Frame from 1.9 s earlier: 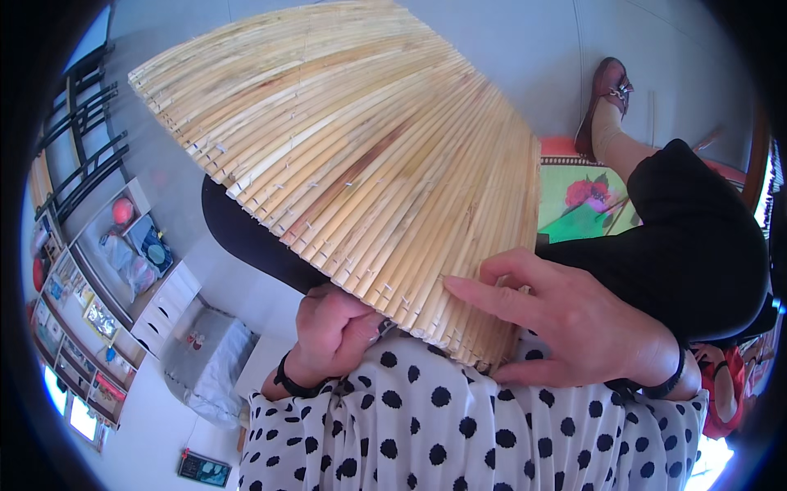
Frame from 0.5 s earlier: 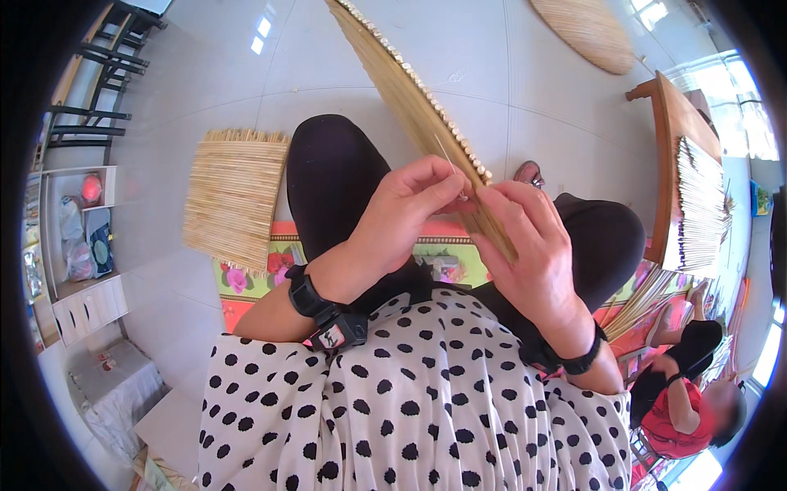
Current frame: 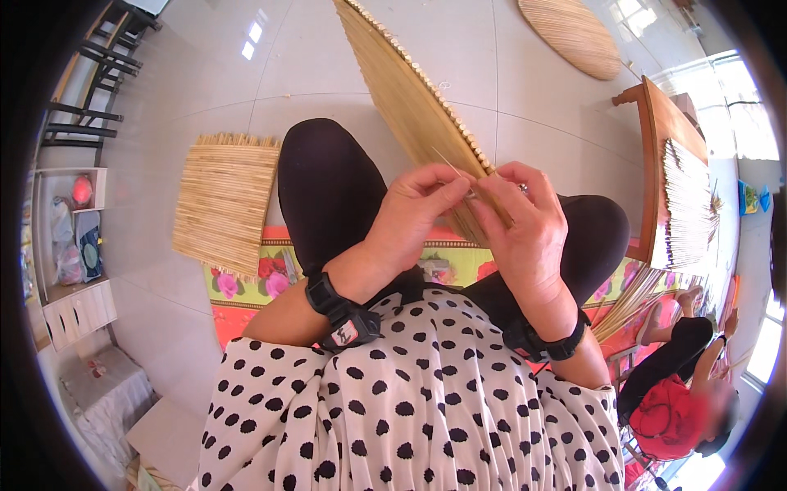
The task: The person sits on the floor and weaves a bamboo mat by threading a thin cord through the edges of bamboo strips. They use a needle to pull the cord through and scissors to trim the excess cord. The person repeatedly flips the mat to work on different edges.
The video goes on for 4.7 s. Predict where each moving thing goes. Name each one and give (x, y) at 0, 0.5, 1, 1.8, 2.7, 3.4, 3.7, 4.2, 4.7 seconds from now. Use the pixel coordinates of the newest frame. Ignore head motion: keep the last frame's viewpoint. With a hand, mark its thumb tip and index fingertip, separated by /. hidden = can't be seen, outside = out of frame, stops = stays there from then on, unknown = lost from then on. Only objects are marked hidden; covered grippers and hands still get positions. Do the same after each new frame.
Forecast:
bamboo strip mat: (418, 113) (425, 122) (433, 130) (438, 136) stops
metal sewing needle: (449, 166) (475, 188) (468, 182) (472, 185) stops
left hand: (461, 181)/(470, 181) (456, 171)/(465, 172) (451, 177)/(448, 179) (446, 187)/(444, 191) (462, 196)/(466, 190) (461, 203)/(463, 198) stops
right hand: (480, 203)/(486, 184) (495, 200)/(496, 191) (505, 191)/(522, 172) (505, 197)/(521, 171) (510, 195)/(524, 175) (506, 197)/(523, 177) stops

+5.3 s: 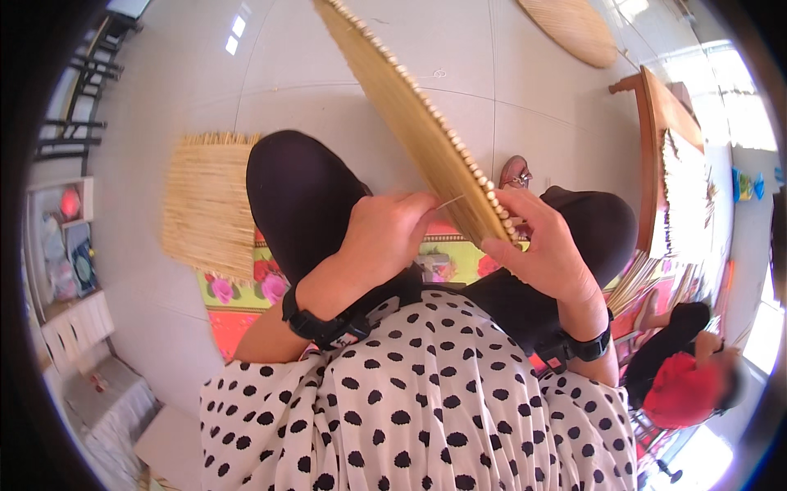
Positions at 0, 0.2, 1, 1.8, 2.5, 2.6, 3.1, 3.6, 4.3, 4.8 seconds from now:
bamboo strip mat: (418, 129) (404, 133) (416, 153) (402, 156) (404, 158) (405, 157) (402, 159) (403, 162) (405, 160) (409, 147)
metal sewing needle: (449, 203) (425, 215) hidden hidden hidden hidden hidden hidden (421, 240) hidden
left hand: (429, 210)/(435, 203) (408, 221)/(414, 214) (360, 251)/(375, 242) (384, 264)/(386, 228) (365, 269)/(367, 238) (363, 270)/(367, 239) (364, 262)/(373, 233) (357, 265)/(375, 237) (386, 246)/(392, 214) (341, 160)/(362, 104)
right hand: (486, 244)/(488, 195) (472, 267)/(469, 204) (466, 303)/(453, 217) (459, 311)/(437, 223) (460, 315)/(435, 228) (460, 314)/(434, 229) (455, 314)/(433, 225) (455, 315)/(432, 228) (458, 318)/(435, 226) (453, 285)/(447, 222)

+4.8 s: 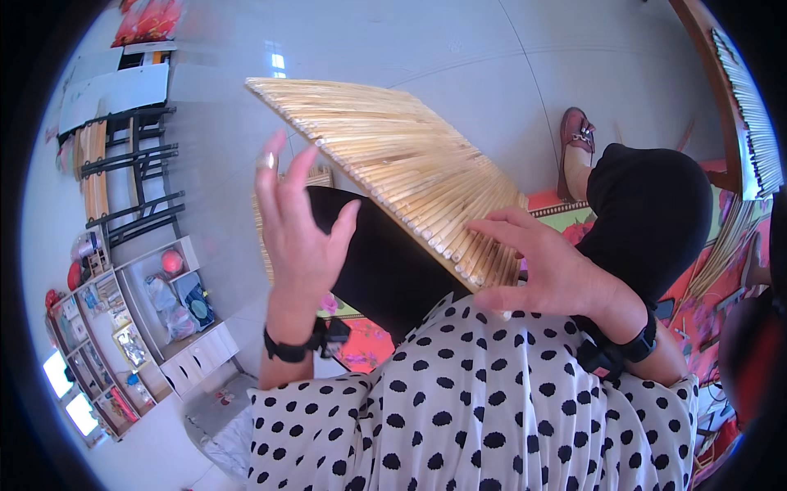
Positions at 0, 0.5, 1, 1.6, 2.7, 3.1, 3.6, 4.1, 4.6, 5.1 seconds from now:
bamboo strip mat: (406, 166) (413, 182) (374, 203) (492, 211) (502, 183) (492, 202) (485, 194) (483, 195) (480, 198) (487, 207)
left hand: (348, 202)/(333, 156) (352, 198)/(378, 182) (342, 292)/(343, 281) (462, 341)/(471, 326) (532, 330)/(539, 334) (534, 335)/(545, 337) (556, 342)/(559, 336) (566, 338)/(563, 336) (556, 339)/(556, 333) (528, 338)/(538, 332)
right hand: (479, 297)/(474, 226) (519, 243)/(503, 279) (528, 302)/(506, 256) (607, 328)/(601, 279) (587, 321)/(597, 293) (594, 327)/(628, 310) (555, 334)/(568, 317) (550, 322)/(555, 320) (548, 327)/(552, 324) (556, 329)/(556, 323)

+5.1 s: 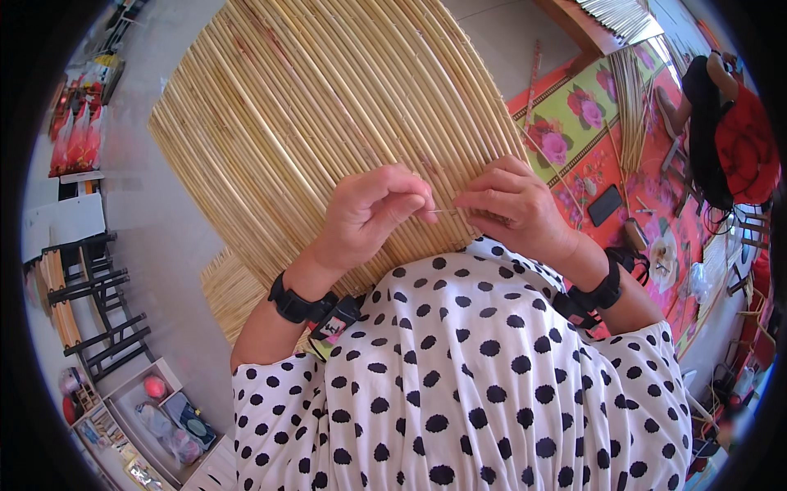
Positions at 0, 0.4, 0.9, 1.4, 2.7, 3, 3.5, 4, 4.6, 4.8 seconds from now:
bamboo strip mat: (338, 135) (342, 131) (341, 127) (342, 127) (354, 28) outside (311, 99) (303, 112) (296, 106) (272, 119)
metal sewing needle: (440, 211) (447, 212) (445, 210) (446, 211) hidden hidden (381, 144) hidden hidden hidden
left hand: (420, 205)/(427, 197) (424, 226)/(436, 213) (411, 221)/(415, 212) (413, 224)/(421, 213) (401, 114)/(391, 110) (392, 23)/(397, 10) (363, 157)/(366, 147) (350, 147)/(352, 142) (305, 144)/(303, 138) (290, 169)/(286, 165)
right hand: (471, 218)/(457, 200) (494, 206)/(503, 135) (486, 207)/(511, 115) (484, 204)/(511, 117) (551, 102)/(532, 61) (636, 52)/(622, 2) (400, 103)/(395, 77) (350, 86)/(355, 77) (340, 148)/(341, 115) (326, 184)/(321, 135)

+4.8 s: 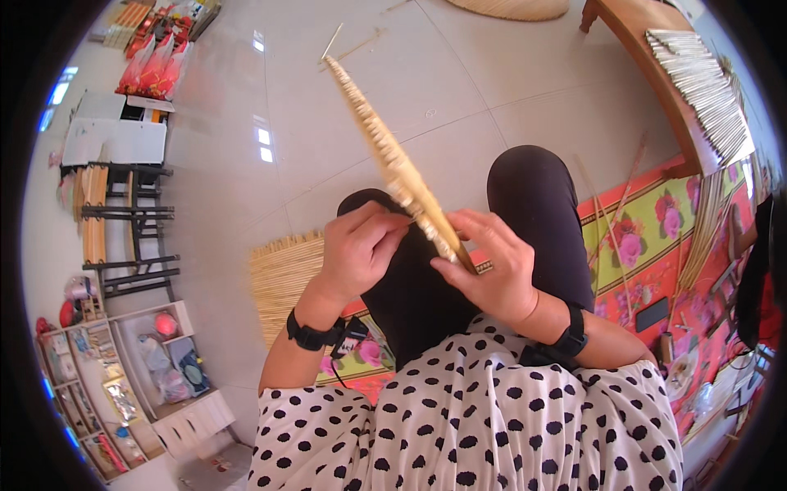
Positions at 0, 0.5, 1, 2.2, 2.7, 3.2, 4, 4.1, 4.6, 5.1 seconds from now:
bamboo strip mat: (400, 172) (380, 189) (382, 192) (390, 192) (390, 190) (386, 189) (388, 184) (389, 184) (395, 178) (358, 208)
left hand: (402, 227)/(401, 225) (387, 272)/(373, 230) (363, 287)/(361, 253) (383, 274)/(377, 239) (384, 265)/(386, 234) (397, 265)/(397, 230) (401, 257)/(400, 222) (405, 259)/(403, 225) (413, 240)/(410, 203) (327, 187)/(340, 171)
right hand: (437, 261)/(451, 217) (430, 287)/(425, 238) (438, 290)/(433, 235) (440, 288)/(443, 223) (444, 280)/(441, 222) (440, 290)/(440, 225) (439, 290)/(439, 221) (440, 288)/(438, 222) (444, 267)/(443, 213) (411, 286)/(395, 247)

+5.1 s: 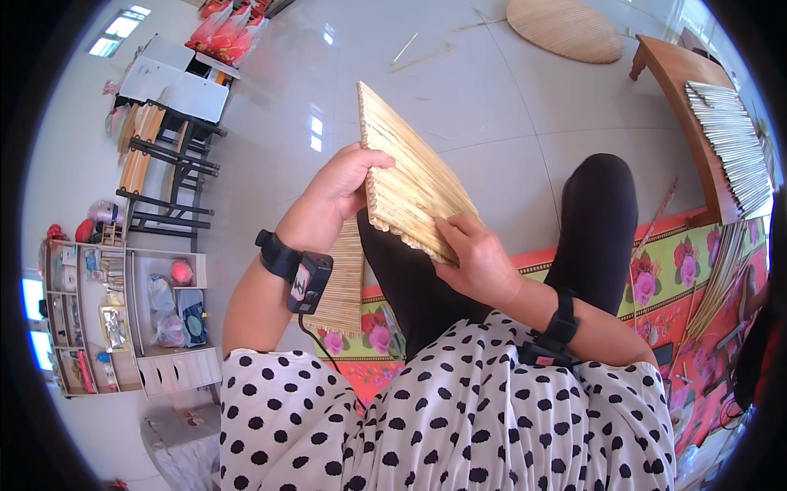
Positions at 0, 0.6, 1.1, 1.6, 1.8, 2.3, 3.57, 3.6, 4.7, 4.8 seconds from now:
bamboo strip mat: (412, 178) (402, 96) (560, 107) (561, 165) (553, 170) (536, 187) (495, 171) stops
small blue-grey patterned cloth: hidden hidden (403, 270) (403, 270) (403, 270) hidden (488, 217) (488, 219) (453, 186) (472, 175)
left hand: (392, 153)/(403, 147) (329, 204)/(331, 163) (364, 210)/(374, 190) (402, 332)/(399, 327) (411, 302)/(410, 294) (410, 265)/(411, 268) (481, 212)/(487, 214) (480, 214)/(486, 215) (429, 191)/(420, 187) (451, 192)/(440, 192)
right hand: (442, 259)/(436, 218) (477, 217)/(470, 192) (622, 134)/(618, 132) (613, 156)/(614, 145) (598, 166)/(599, 160) (573, 197)/(580, 193) (497, 188)/(513, 215) (497, 194)/(512, 220) (488, 259)/(512, 270) (487, 258)/(512, 270)

